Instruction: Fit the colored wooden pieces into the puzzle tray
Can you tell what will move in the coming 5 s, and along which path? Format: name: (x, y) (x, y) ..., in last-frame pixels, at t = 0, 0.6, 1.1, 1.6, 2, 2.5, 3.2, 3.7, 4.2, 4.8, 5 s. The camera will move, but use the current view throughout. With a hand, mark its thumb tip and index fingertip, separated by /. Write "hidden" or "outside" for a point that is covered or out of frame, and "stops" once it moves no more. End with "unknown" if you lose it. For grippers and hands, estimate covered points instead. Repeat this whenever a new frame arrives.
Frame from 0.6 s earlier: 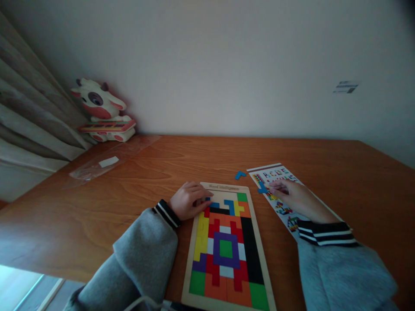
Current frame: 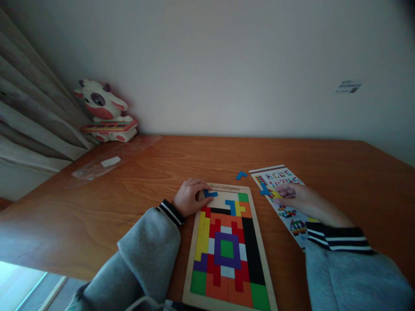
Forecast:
yellow T-shaped wooden piece: (275, 194) (273, 180) (229, 191) (218, 204) (219, 205) (218, 205) (221, 206) stops
left hand: (212, 197)/(212, 190) (211, 196)/(213, 192) (214, 198)/(215, 190) (214, 202)/(216, 196) (211, 198)/(216, 194) (212, 199)/(214, 194) (211, 197)/(213, 195) (197, 205)/(212, 202) (204, 208)/(220, 199) (201, 210)/(217, 206) (202, 213)/(218, 210)
right hand: (273, 199)/(273, 194) (272, 182)/(272, 179) (234, 191)/(235, 187) (222, 203)/(223, 196) (226, 202)/(224, 194) (225, 206)/(222, 200) (229, 198)/(225, 196) (226, 201)/(224, 200) (226, 202)/(223, 201) (224, 205)/(222, 202) (224, 206)/(222, 202)

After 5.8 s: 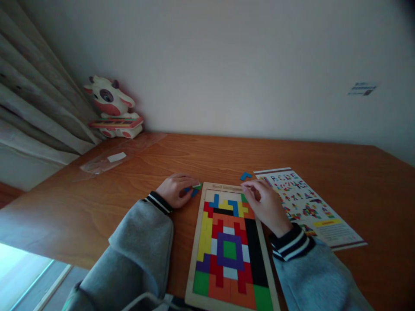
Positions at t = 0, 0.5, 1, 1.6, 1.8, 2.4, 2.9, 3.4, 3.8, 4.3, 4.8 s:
blue L-shaped wooden piece: (268, 191) (268, 191) (268, 191) (271, 191) (272, 192) (270, 189) (228, 190) (217, 182) (220, 190) (218, 199) (221, 200)
left hand: (193, 192)/(202, 185) (191, 194)/(195, 188) (199, 190)/(201, 179) (199, 185)/(200, 180) (199, 185)/(200, 179) (205, 180)/(208, 179) (218, 197)/(225, 188) (216, 189)/(217, 187) (212, 194)/(217, 189) (216, 205)/(220, 189) (212, 197)/(216, 187)
right hand: (245, 188)/(242, 188) (254, 184)/(253, 184) (268, 179)/(267, 177) (264, 195)/(266, 183) (265, 195)/(266, 185) (269, 194)/(268, 188) (230, 197)/(227, 185) (221, 185)/(220, 181) (226, 187)/(224, 186) (222, 196)/(222, 196) (235, 184)/(233, 185)

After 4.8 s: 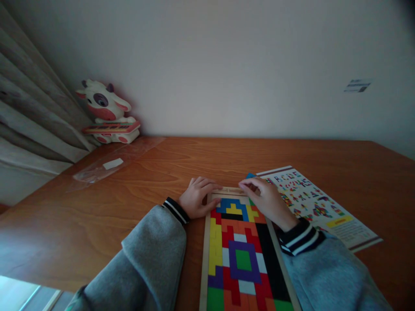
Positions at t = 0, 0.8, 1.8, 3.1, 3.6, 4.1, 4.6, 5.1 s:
blue L-shaped wooden piece: (230, 202) (230, 202) (230, 202) (230, 202) (231, 202) (230, 195) (230, 192) (228, 202)
blue L-shaped wooden piece: (250, 175) (251, 179) (259, 174) (218, 189) (215, 198) (212, 207) (212, 208) (214, 199)
left hand: (219, 201)/(222, 189) (206, 195)/(217, 190) (206, 189)/(210, 185) (223, 196)/(218, 183) (221, 207)/(218, 210) (223, 211)/(222, 211) stops
right hand: (242, 185)/(239, 186) (250, 183)/(251, 177) (265, 171)/(262, 173) (229, 196)/(227, 192) (227, 205)/(228, 197) (231, 193)/(231, 190) (230, 189)/(228, 186) (227, 198)/(224, 192)

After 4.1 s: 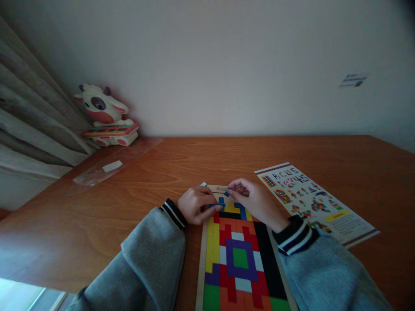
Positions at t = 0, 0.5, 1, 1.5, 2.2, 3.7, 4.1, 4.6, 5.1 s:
blue L-shaped wooden piece: (210, 206) (210, 206) (212, 197) (214, 189) (241, 183) (238, 200) (239, 203) stops
left hand: (220, 209)/(220, 209) (220, 211)/(221, 209) (219, 212)/(222, 210) (218, 195)/(216, 193) (201, 191)/(209, 186) (201, 191)/(205, 186) (201, 191)/(205, 186) (199, 198)/(202, 185) (191, 196)/(196, 191)
right hand: (229, 192)/(228, 188) (227, 187)/(225, 185) (225, 196)/(222, 190) (233, 185)/(229, 185) (243, 183)/(245, 185) (237, 195)/(233, 194) (240, 196)/(236, 195) (246, 187)/(241, 187) (247, 186)/(243, 184)

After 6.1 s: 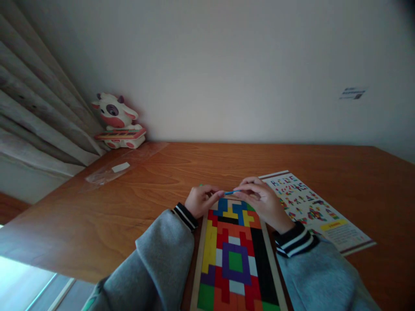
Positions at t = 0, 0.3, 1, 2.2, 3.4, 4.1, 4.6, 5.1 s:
blue L-shaped wooden piece: (230, 193) (237, 188) (230, 192) (231, 201) (235, 204) stops
green square wooden piece: (202, 187) (202, 187) (202, 187) (202, 187) (199, 189) (216, 204) stops
left hand: (223, 195)/(222, 195) (218, 207)/(222, 209) (228, 200)/(228, 190) (222, 203)/(225, 202) (201, 190)/(204, 187) (216, 210)/(219, 209) (216, 203)/(219, 203) (218, 209)/(224, 203)
right hand: (238, 193)/(234, 190) (241, 187)/(238, 179) (231, 195)/(231, 189) (231, 209)/(229, 209) (243, 192)/(239, 192) stops

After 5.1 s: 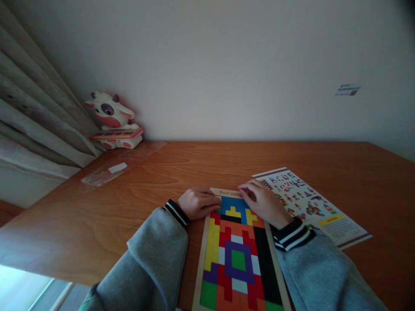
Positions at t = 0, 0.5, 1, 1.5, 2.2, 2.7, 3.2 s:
left hand: (218, 207)/(224, 202) (217, 201)/(223, 197) (217, 203)/(224, 197) (216, 205)/(223, 197) (202, 279)/(205, 245) (187, 233)/(193, 221) (187, 238)/(193, 226)
right hand: (242, 191)/(238, 191) (242, 191)/(238, 191) (242, 190)/(239, 190) (261, 204)/(255, 200) (270, 300)/(258, 266) (271, 243)/(265, 223) (270, 254)/(265, 232)

